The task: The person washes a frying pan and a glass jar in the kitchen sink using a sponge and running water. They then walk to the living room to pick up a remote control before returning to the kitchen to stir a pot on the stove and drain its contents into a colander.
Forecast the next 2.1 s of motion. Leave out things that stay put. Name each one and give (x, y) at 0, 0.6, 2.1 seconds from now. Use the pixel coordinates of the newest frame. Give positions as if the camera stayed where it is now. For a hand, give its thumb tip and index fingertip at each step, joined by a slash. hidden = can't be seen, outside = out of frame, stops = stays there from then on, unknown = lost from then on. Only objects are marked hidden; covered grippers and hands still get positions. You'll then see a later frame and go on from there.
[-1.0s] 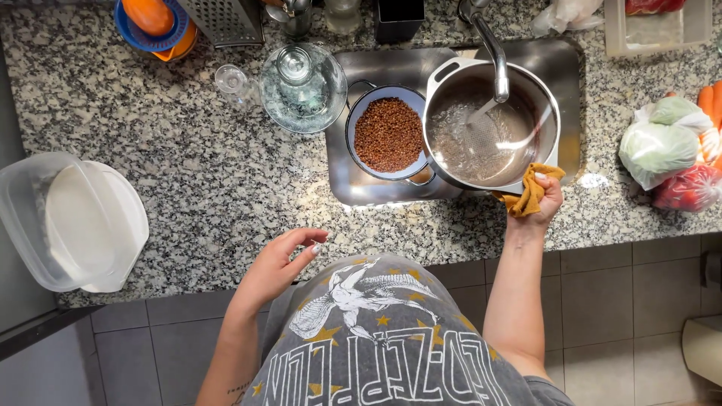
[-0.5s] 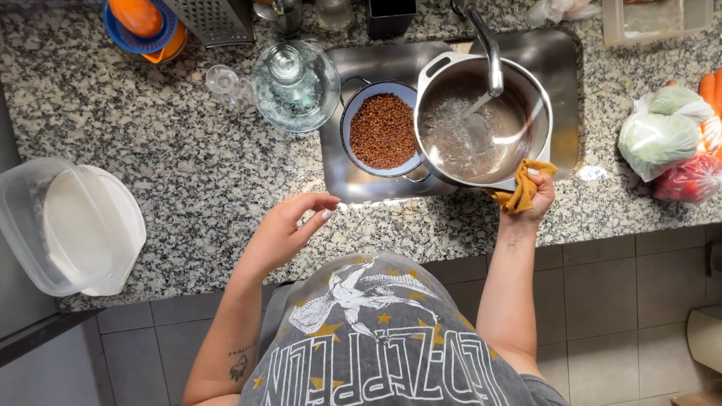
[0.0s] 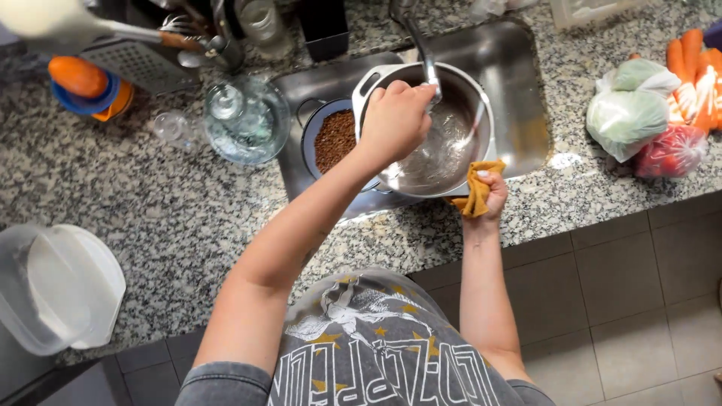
steel cooking pot: (429, 133) (437, 155) (313, 103)
mustard yellow cloth: (477, 188) (490, 209) (332, 116)
chrome faucet spout: (422, 47) (456, 54) (339, 61)
left hand: (419, 114)/(427, 94) (434, 104)/(455, 75) (177, 278)/(189, 266)
right hand: (479, 178)/(489, 164) (494, 199)/(504, 177) (322, 132)/(332, 131)

